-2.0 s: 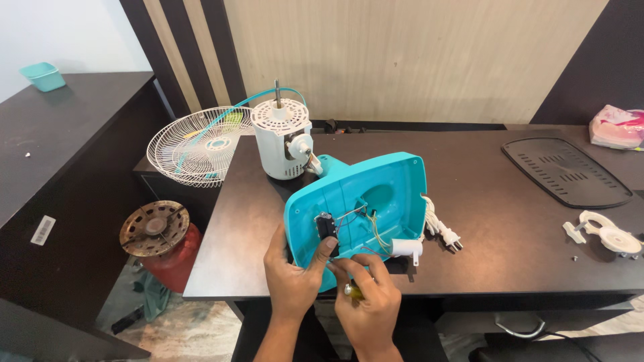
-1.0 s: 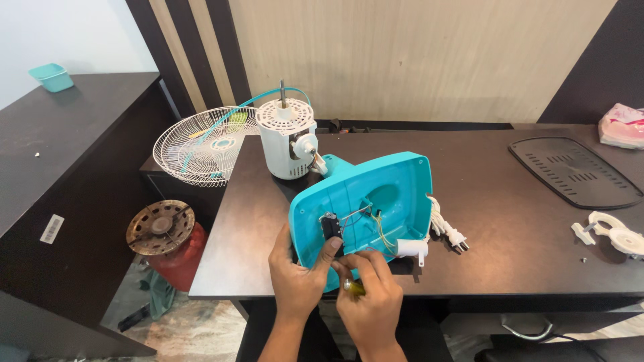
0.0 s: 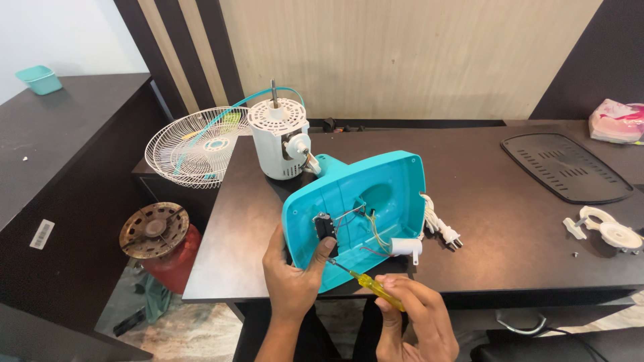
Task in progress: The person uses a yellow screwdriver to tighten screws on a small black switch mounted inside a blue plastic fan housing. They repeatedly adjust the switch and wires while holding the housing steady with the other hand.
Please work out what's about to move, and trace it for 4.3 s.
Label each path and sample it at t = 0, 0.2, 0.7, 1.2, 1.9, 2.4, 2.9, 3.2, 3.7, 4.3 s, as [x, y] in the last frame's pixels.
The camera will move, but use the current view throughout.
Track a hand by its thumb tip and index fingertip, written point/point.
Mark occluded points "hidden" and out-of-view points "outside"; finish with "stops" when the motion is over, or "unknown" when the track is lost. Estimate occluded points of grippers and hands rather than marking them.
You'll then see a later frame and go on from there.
yellow-handled screwdriver: [368, 283] [367, 281] [367, 284] [363, 283] [359, 287] [359, 286] [355, 287] [358, 285] [357, 286] [353, 288]
right hand: [380, 290]/[386, 282] [377, 288]/[383, 280] [376, 290]/[382, 280] [373, 291]/[377, 281] [360, 305]/[375, 296] [370, 314]/[370, 301] [370, 315]/[371, 295] [369, 309]/[378, 293] [367, 314]/[376, 300] [355, 318]/[367, 303]

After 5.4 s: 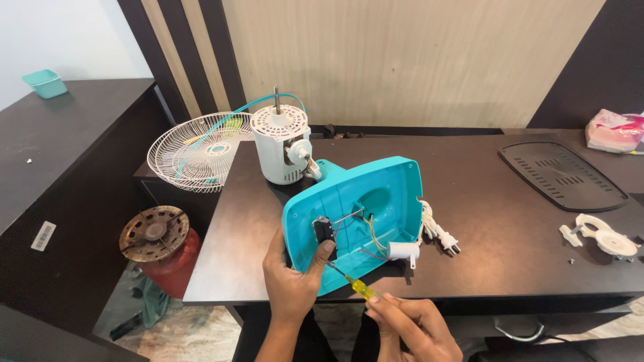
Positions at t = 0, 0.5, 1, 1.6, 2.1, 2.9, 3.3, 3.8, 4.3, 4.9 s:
yellow-handled screwdriver: [359, 288] [359, 292] [362, 289] [353, 292] [355, 287] [350, 286] [345, 286] [346, 288] [348, 292] [346, 287]
left hand: [332, 243]/[311, 223] [332, 242]/[314, 228] [329, 242]/[311, 226] [330, 242]/[315, 227] [332, 257]/[322, 238] stops
right hand: [374, 305]/[376, 294] [359, 305]/[378, 301] [364, 313]/[376, 284] [352, 321]/[358, 285] [360, 310]/[358, 279] [344, 297]/[351, 281] [334, 302]/[341, 286] [343, 304]/[345, 285] [341, 304]/[345, 287] [338, 300]/[351, 288]

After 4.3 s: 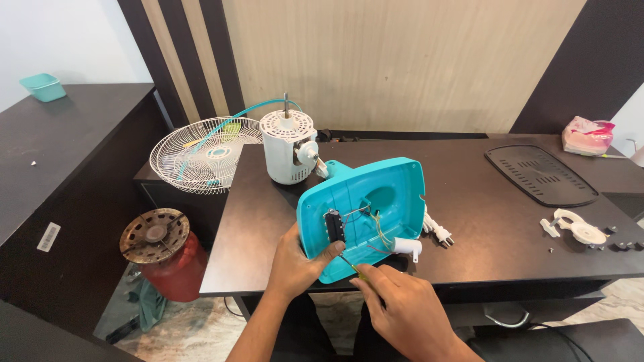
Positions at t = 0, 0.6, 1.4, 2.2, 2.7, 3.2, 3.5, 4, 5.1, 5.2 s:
right hand: [356, 286]/[359, 271] [354, 282]/[365, 271] [357, 285]/[364, 272] [355, 274]/[362, 270] [354, 277]/[365, 267] [354, 280]/[368, 269] [356, 275]/[366, 272] [352, 281]/[361, 269] [357, 264]/[359, 269] [356, 270]/[359, 266]

